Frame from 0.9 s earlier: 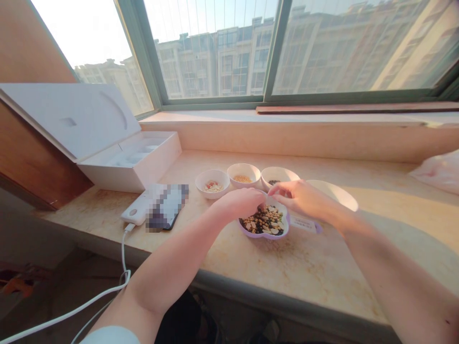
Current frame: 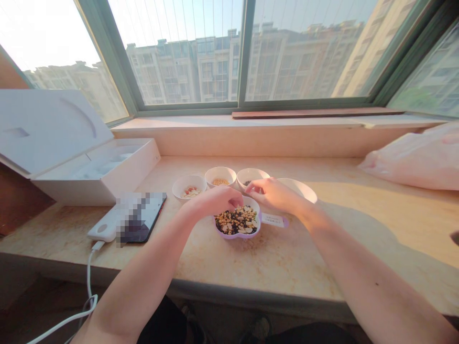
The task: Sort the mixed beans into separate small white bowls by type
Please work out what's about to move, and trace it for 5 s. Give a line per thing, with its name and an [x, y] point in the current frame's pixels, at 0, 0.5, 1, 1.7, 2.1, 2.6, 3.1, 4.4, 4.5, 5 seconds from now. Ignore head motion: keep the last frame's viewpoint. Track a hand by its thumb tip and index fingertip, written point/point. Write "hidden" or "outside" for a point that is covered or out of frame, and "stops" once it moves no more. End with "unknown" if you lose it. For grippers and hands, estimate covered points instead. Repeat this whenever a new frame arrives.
left hand: [230, 207]/[238, 212] [219, 181]/[221, 180] [220, 181]/[223, 183] [222, 181]/[227, 183] [219, 179]/[224, 179] [192, 167]/[202, 159] [247, 183]/[251, 183] [217, 182]/[219, 186] stops
right hand: [247, 194]/[246, 197] [241, 204]/[229, 206] [230, 208]/[219, 208] [235, 210]/[223, 213] [236, 208]/[226, 203] [255, 166]/[257, 165] [245, 181]/[242, 172] [224, 222]/[219, 221] [225, 221]/[221, 223] [225, 218]/[223, 224]

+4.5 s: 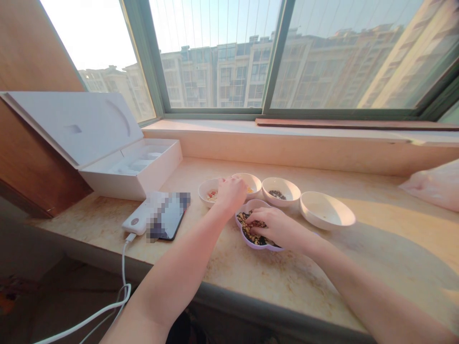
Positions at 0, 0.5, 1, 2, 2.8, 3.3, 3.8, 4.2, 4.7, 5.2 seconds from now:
left hand: [243, 188]/[243, 194] [245, 187]/[244, 194] [246, 187]/[244, 194] [258, 185]/[266, 185] [246, 184]/[246, 190] [243, 187]/[244, 192] [243, 183]/[244, 189] [263, 189]/[267, 193] [276, 194]/[278, 195] [244, 187]/[249, 190]
right hand: [251, 230]/[245, 231] [251, 226]/[248, 233] [253, 223]/[256, 226] [271, 193]/[272, 199] [269, 222]/[259, 222] [261, 226]/[259, 229] unknown

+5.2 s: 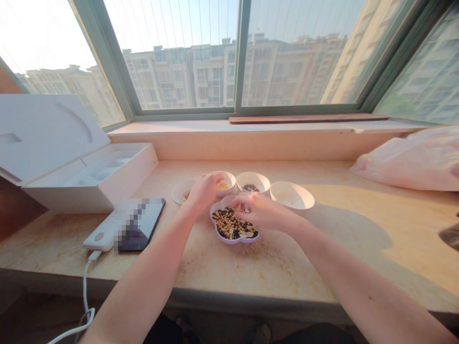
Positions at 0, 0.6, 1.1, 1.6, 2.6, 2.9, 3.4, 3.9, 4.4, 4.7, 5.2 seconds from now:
small white bowl: [182, 193] [182, 193] [182, 193] [182, 193] [182, 193] [182, 193] [182, 193] [182, 193] [182, 193] [192, 193] [190, 195]
left hand: [218, 185]/[224, 187] [221, 184]/[227, 185] [221, 185]/[228, 186] [221, 185]/[228, 186] [247, 190]/[248, 191] [237, 188]/[240, 183] [217, 181]/[220, 186] [218, 185]/[221, 187] [195, 180]/[202, 173] [184, 192]/[186, 184] [180, 190]/[184, 184]
right hand: [237, 213]/[232, 212] [234, 223]/[230, 229] [236, 222]/[232, 227] [233, 219]/[231, 223] [237, 191]/[242, 195] [238, 191]/[240, 190] [253, 185]/[247, 185] [256, 186]/[248, 185] [252, 189]/[247, 187] [248, 188]/[246, 190] [244, 190]/[246, 195]

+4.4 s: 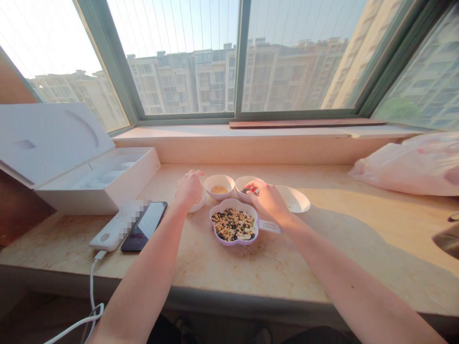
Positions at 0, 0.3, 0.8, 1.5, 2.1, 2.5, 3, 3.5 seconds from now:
small white bowl: [194, 198] [192, 197] [193, 198] [192, 189] [207, 197] [225, 203] [232, 199] [217, 191]
small white bowl: [219, 186] [219, 186] [219, 186] [218, 187] [225, 165] [253, 175] [271, 187] [259, 199]
left hand: [196, 184]/[203, 177] [185, 195]/[187, 188] [182, 193]/[185, 188] [179, 191]/[184, 185] [195, 194]/[200, 181] [211, 193]/[217, 183] [219, 204]/[229, 188] [201, 189]/[206, 174]
right hand: [250, 193]/[245, 191] [246, 192]/[244, 194] [243, 194]/[245, 199] [223, 183]/[222, 179] [237, 161]/[234, 163] [261, 170]/[256, 171] [275, 177]/[267, 172] [268, 186]/[256, 180]

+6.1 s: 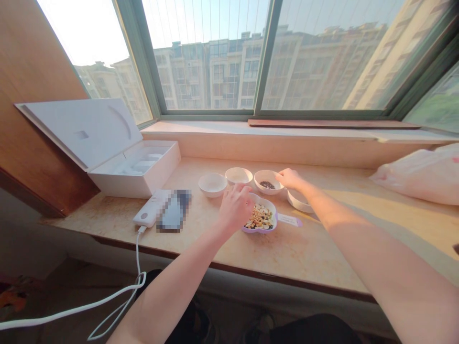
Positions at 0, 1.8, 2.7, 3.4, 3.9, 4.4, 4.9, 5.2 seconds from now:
small white bowl: [268, 183] [282, 172] [283, 183] [281, 182] stops
larger white bowl: [301, 201] [301, 201] [331, 192] [251, 192] [315, 184] [325, 199] [319, 196] [325, 195]
left hand: [249, 201]/[254, 194] [271, 172]/[273, 164] [282, 183]/[271, 174] [237, 198]/[245, 184] [232, 188]/[241, 186] [242, 187]/[242, 188] [239, 186]/[241, 188] [237, 187]/[241, 189]
right hand: [278, 177]/[279, 183] [313, 196]/[314, 195] [338, 197]/[341, 197] [268, 198]/[251, 184] [325, 189]/[321, 186] [337, 205]/[329, 198] [322, 186]/[328, 190] [281, 193]/[273, 190]

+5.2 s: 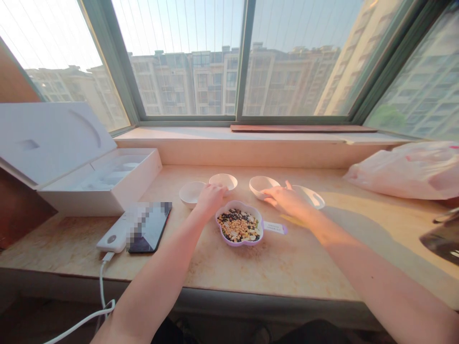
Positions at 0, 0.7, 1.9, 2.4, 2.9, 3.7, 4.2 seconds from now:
small white bowl: [263, 186] [257, 186] [256, 187] [254, 188] stops
larger white bowl: [307, 198] [303, 198] [290, 202] stops
left hand: [222, 195]/[226, 197] [224, 196]/[225, 197] [220, 196]/[223, 196] [221, 197]/[224, 199] [222, 198]/[225, 200] [213, 197]/[218, 188] [240, 218]/[247, 220]
right hand: [265, 199]/[258, 196] [287, 204]/[289, 206] [265, 196]/[259, 198] [265, 198]/[257, 200] [263, 198]/[257, 201] [258, 186]/[254, 184] [251, 197]/[247, 198]

